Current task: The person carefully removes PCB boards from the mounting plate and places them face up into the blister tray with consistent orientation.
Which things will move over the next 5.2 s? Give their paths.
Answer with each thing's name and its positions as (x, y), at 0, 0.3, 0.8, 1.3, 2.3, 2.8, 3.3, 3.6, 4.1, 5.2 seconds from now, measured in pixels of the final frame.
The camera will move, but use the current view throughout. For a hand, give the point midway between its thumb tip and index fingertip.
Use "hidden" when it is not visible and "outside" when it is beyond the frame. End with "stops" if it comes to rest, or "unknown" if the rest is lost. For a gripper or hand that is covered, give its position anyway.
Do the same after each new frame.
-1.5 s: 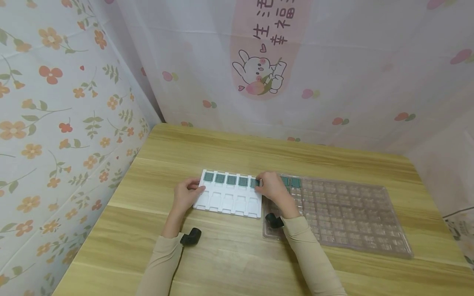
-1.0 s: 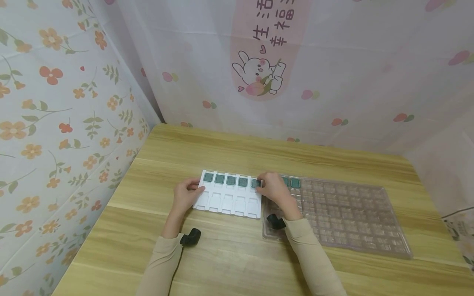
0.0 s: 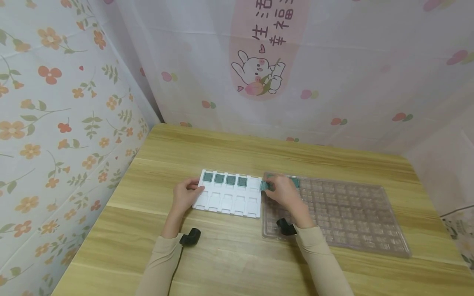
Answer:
small green square PCB: (265, 186) (270, 188) (280, 189) (290, 191) (296, 193) stops
right hand: (269, 187) (275, 189) (285, 190) (295, 193) (302, 194) (301, 194) (294, 190) (287, 187) (275, 185) (260, 183)

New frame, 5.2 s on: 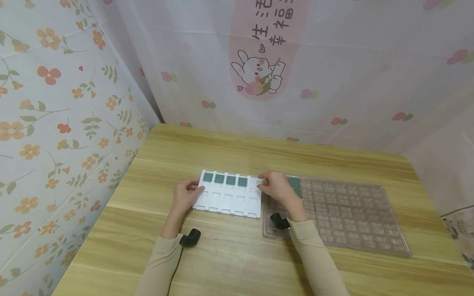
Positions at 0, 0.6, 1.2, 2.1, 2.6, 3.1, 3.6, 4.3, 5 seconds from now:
right hand: (260, 183) (254, 182) (251, 182) (248, 181) (246, 182) (245, 182) (245, 182) stops

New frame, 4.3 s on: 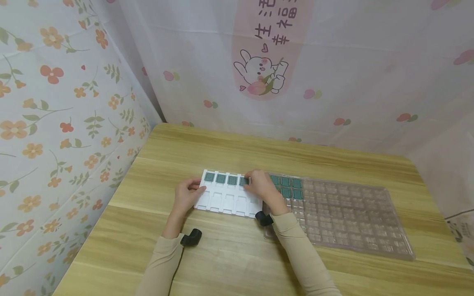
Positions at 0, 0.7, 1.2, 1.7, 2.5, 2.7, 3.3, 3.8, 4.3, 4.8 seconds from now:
small green square PCB: (244, 182) (247, 183) (251, 185) (255, 188) (267, 194) (269, 196) (273, 200) stops
right hand: (247, 182) (250, 184) (253, 186) (259, 189) (270, 195) (273, 197) (278, 201) stops

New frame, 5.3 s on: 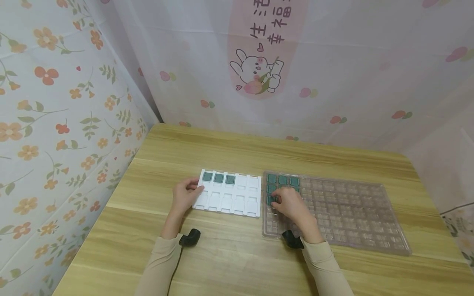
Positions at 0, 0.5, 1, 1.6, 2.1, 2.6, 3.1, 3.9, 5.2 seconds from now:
right hand: (275, 201) (272, 197) (264, 192) (258, 187) (252, 185) (246, 183) (241, 182) (235, 180) (233, 180)

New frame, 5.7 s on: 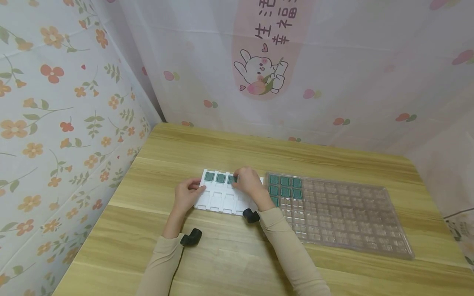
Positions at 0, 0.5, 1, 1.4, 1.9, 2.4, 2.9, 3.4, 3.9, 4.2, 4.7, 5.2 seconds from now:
small green square PCB: (233, 180) (233, 179) (235, 180) (238, 182) (242, 182) (247, 183) (252, 185) (260, 188) (268, 191) (273, 193) (279, 198) (284, 201)
right hand: (236, 181) (236, 180) (239, 182) (242, 183) (246, 183) (250, 185) (256, 186) (264, 190) (271, 194) (277, 195) (283, 199) (289, 202)

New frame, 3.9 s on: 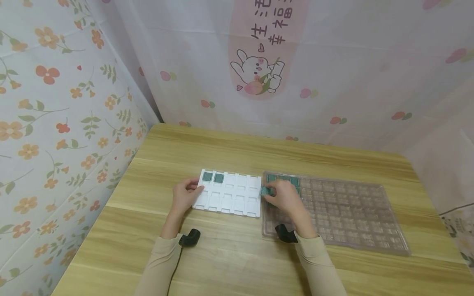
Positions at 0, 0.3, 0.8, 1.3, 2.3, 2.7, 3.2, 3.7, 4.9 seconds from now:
small green square PCB: (266, 191) (271, 192) (277, 197) (282, 200) stops
right hand: (269, 193) (274, 195) (281, 198) (286, 201) (289, 203) (289, 203) (287, 201) (280, 195) (254, 188)

